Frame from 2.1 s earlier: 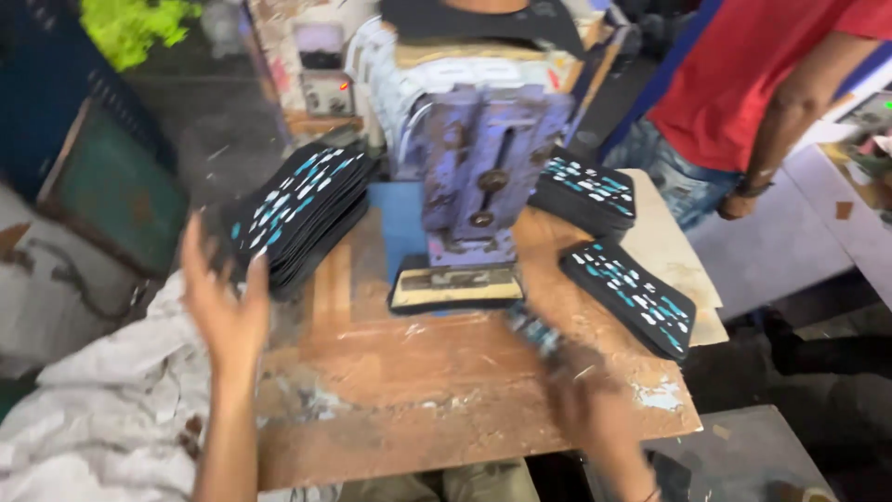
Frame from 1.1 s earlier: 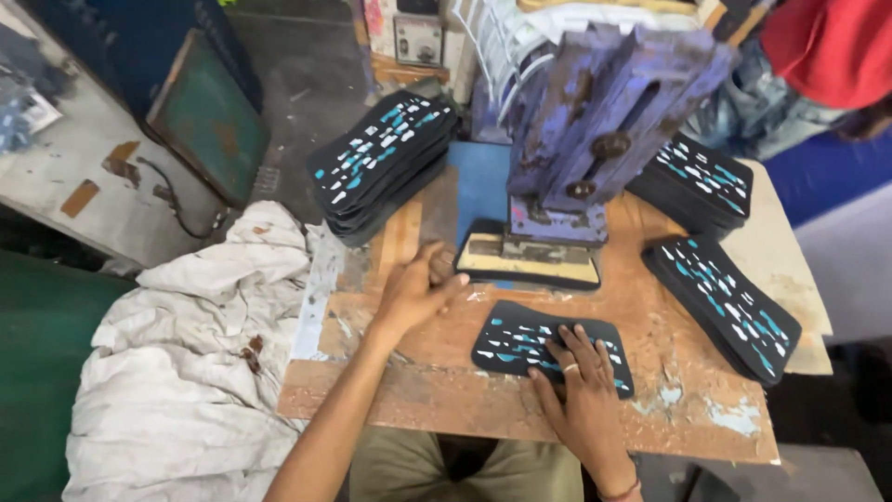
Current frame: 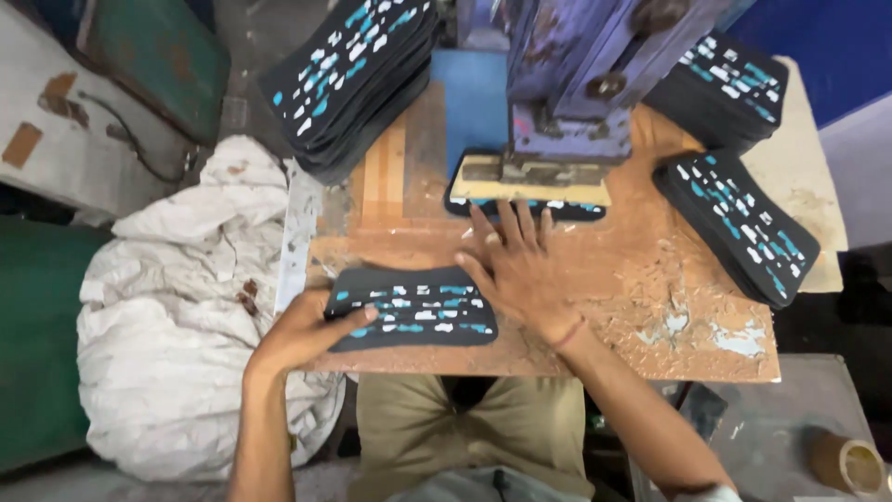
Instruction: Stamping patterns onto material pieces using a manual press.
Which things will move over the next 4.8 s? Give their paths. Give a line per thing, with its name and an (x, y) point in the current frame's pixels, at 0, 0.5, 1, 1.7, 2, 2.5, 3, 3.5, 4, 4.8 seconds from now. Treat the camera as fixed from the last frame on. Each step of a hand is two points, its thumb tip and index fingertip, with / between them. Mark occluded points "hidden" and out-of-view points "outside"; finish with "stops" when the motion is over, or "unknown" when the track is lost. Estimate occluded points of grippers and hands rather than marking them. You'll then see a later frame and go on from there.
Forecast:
black piece with teal and white print: (413, 307) (405, 306) (269, 71) (330, 53) (330, 53) (330, 53) (330, 53) (330, 53) (330, 53) hidden
black piece with teal and white print: (527, 198) (521, 190) (521, 190) (521, 190) (521, 190) (515, 215) (404, 301) (404, 305) (357, 163) (323, 66)
black piece with teal and white print: (742, 223) (742, 223) (726, 204) (563, 275) (560, 277) (557, 280) (523, 191) stops
black piece with teal and white print: hidden hidden hidden (732, 214) (732, 214) (732, 214) (732, 214) (732, 214) (732, 214) (628, 227)
left hand: (370, 312)/(363, 314) (365, 311)/(358, 314) (268, 142)/(255, 119) (406, 259)/(392, 228) (410, 225)/(376, 180) (450, 227)/(446, 198) (362, 309)/(362, 308) (359, 317)/(359, 312) (318, 204)/(316, 198) (401, 261)/(396, 230)
right hand: (461, 258)/(480, 207) (496, 327)/(507, 279) (677, 224)/(730, 189) (526, 303)/(543, 267) (525, 302)/(541, 265) (507, 342)/(528, 288) (464, 245)/(483, 189) (483, 319)/(495, 262) (497, 333)/(504, 284) (638, 265)/(644, 230)

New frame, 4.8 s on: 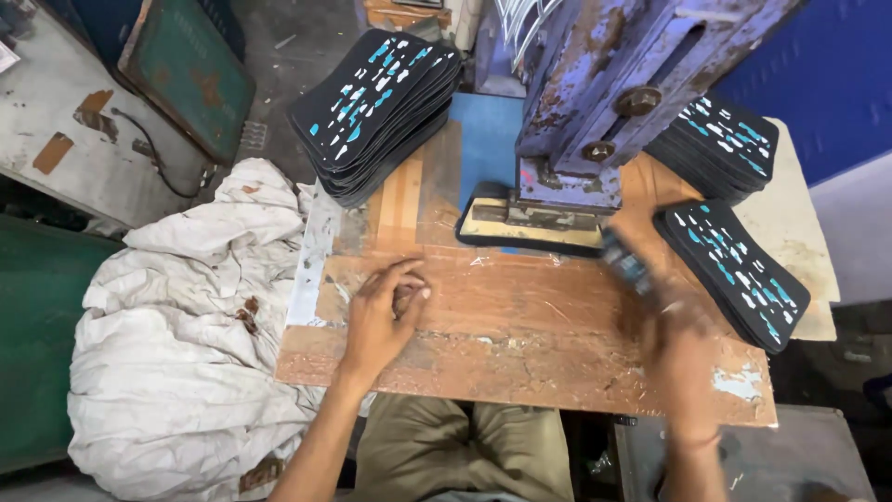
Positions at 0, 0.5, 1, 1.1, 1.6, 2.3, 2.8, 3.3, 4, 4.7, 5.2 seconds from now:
black piece with teal and white print: (535, 231) (535, 231) (512, 253) (444, 287) (421, 327) (415, 313) (405, 260) (380, 100) stops
black piece with teal and white print: (638, 272) (573, 321) (576, 326) (595, 323) (538, 241) (537, 232) (537, 232) (537, 232) (537, 232) (541, 244) (419, 331)
black piece with teal and white print: (734, 271) (734, 271) (734, 271) (734, 271) (734, 271) (734, 271) (734, 271) (738, 266) (564, 323) (564, 324) (547, 248)
left hand: (420, 288)/(418, 258) (454, 256)/(430, 213) (450, 267)/(454, 239) (391, 309)/(401, 271) (379, 326)/(376, 330) (372, 313)/(375, 310) (356, 270)/(357, 261) (347, 193)/(306, 148) (417, 295)/(409, 262) (474, 250)/(476, 230) (368, 346)/(364, 349)
right hand: (647, 309)/(653, 276) (547, 344)/(564, 312) (513, 384)/(537, 328) (522, 379)/(550, 322) (471, 286)/(487, 237) (503, 361)/(516, 316) (502, 363)/(517, 320) (685, 290)/(744, 263) (538, 346)/(558, 318) (524, 354)/(543, 319) (483, 293)/(506, 239)

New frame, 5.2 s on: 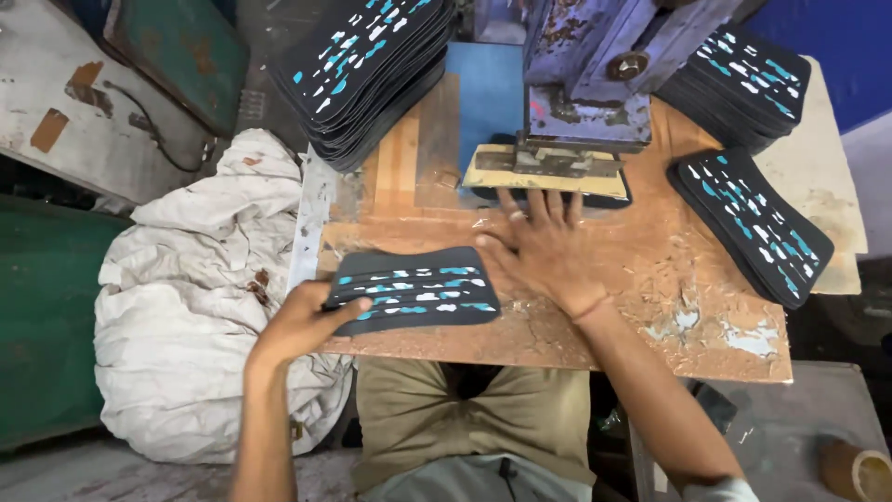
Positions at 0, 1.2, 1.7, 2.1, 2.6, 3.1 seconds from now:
black piece with teal and white print: (414, 289) (383, 241) (345, 19) stops
black piece with teal and white print: (549, 192) (537, 179) (537, 179) (537, 179) (532, 182) (401, 270)
black piece with teal and white print: (754, 222) (754, 222) (617, 299) (580, 272) (569, 282) (608, 239)
left hand: (363, 307)/(359, 310) (336, 254)/(336, 251) (331, 153)/(287, 107) (424, 252)/(411, 216) (467, 193)/(448, 154) (342, 300)/(350, 282)
right hand: (480, 246)/(504, 185) (561, 297)/(583, 250) (577, 319)/(606, 277) (530, 298)/(552, 257) (527, 303)/(547, 265) (523, 312)/(553, 250)

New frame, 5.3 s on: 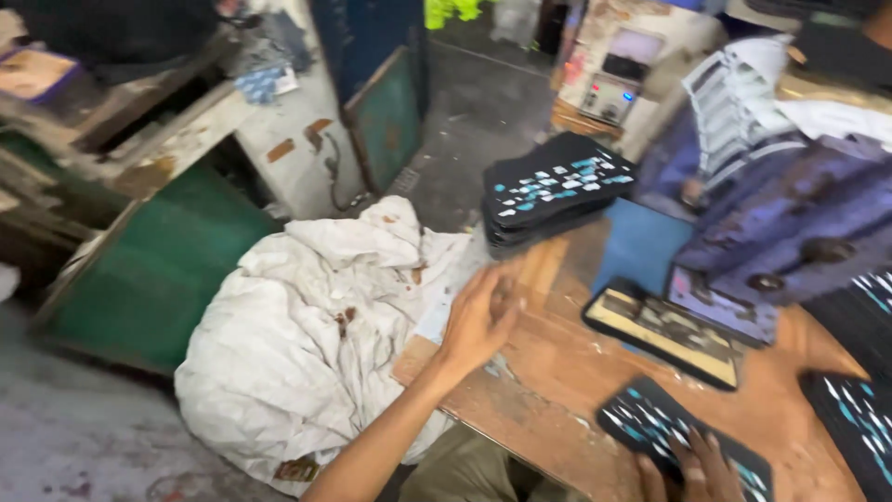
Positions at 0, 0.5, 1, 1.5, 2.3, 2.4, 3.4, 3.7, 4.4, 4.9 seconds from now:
black piece with teal and white print: (661, 343) (661, 343) (670, 351) (536, 383) (515, 392) (516, 391) (562, 197) (559, 190) stops
black piece with teal and white print: (683, 443) (680, 442) (696, 455) (740, 426) (654, 363) (653, 363) (659, 352) stops
black piece with teal and white print: (859, 425) (859, 425) (859, 425) (859, 425) (859, 425) (859, 425) (859, 425) outside (674, 451) (674, 451)
left hand: (519, 301)/(517, 262) (555, 339)/(547, 298) (594, 334)/(604, 312) (457, 387)/(475, 363) (469, 383)/(467, 384) (469, 384)/(471, 384) (510, 211)/(512, 194) (501, 230)/(484, 184) (532, 356)/(530, 323) (600, 334)/(598, 301)
right hand: (637, 486)/(664, 462) (641, 456)/(669, 432) (636, 467)/(667, 443) (637, 461)/(694, 419) (571, 379)/(603, 343) (571, 377)/(603, 344) (788, 482)/(844, 467) outside/(810, 501) (634, 473)/(651, 455) (634, 472)/(651, 454)

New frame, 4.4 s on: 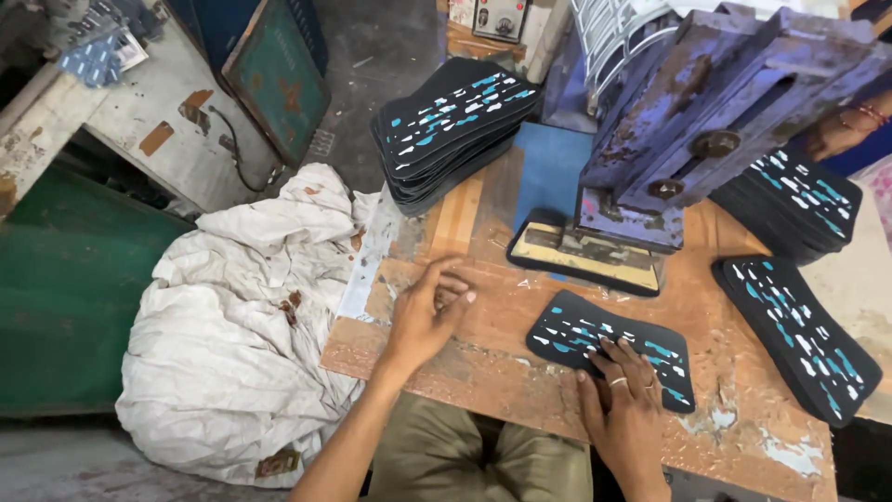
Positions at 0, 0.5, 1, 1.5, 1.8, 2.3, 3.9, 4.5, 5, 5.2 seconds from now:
black piece with teal and white print: (584, 264) (590, 255) (429, 360) (450, 351) (448, 358) (443, 343) (448, 119) stops
black piece with teal and white print: (610, 350) (611, 349) (652, 328) (585, 268) (587, 270) (579, 261) (579, 261) (580, 265) (439, 322) (460, 334)
black piece with teal and white print: (800, 335) (800, 335) (800, 335) (800, 335) (800, 335) (800, 335) (617, 335) (608, 342) (594, 278) (581, 272)
left hand: (469, 295)/(460, 263) (532, 257)/(525, 224) (383, 359)/(375, 361) (414, 345)/(409, 347) (413, 350)/(411, 344) (412, 336)/(410, 332) (495, 270)/(475, 231) (514, 260)/(514, 245) (395, 339)/(389, 340) (414, 343)/(412, 343)
right hand: (582, 377)/(595, 357) (582, 376)/(595, 356) (575, 378)/(609, 325) (509, 303)/(535, 260) (529, 327)/(546, 279) (542, 380)/(557, 337) (602, 357)/(617, 345) (582, 363)/(600, 345) (533, 330)/(563, 277) (515, 310)/(537, 263)

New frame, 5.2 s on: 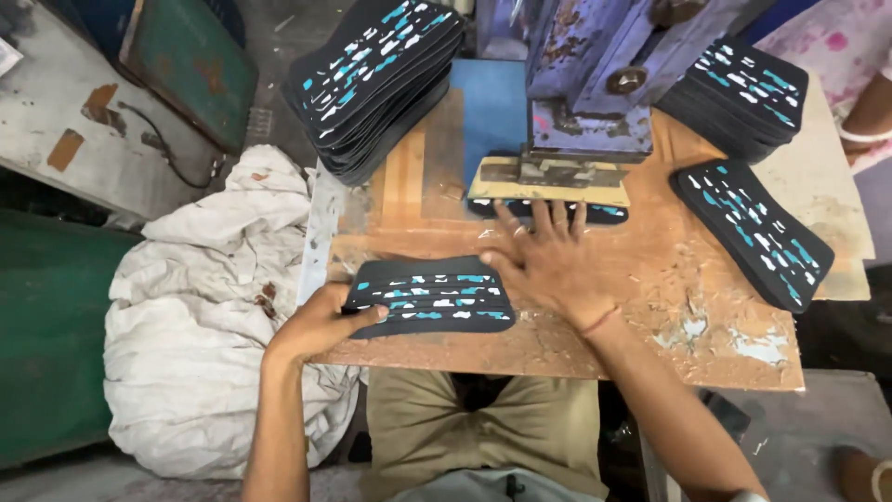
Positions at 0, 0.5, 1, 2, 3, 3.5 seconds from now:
black piece with teal and white print: (429, 296) (427, 293) (430, 290) (359, 50) stops
black piece with teal and white print: (546, 206) (543, 199) (543, 199) (543, 199) (526, 216) (406, 296)
black piece with teal and white print: (754, 231) (754, 231) (754, 231) (567, 294) (588, 276) (538, 200)
left hand: (384, 313)/(384, 313) (386, 315)/(383, 309) (383, 311)/(379, 314) (422, 273)/(416, 243) (455, 232)/(453, 193) (364, 309)/(361, 314)
right hand: (485, 260)/(501, 204) (505, 319)/(518, 264) (527, 348)/(540, 298) (546, 317)/(556, 293) (512, 356)/(534, 295) (469, 256)/(487, 199)

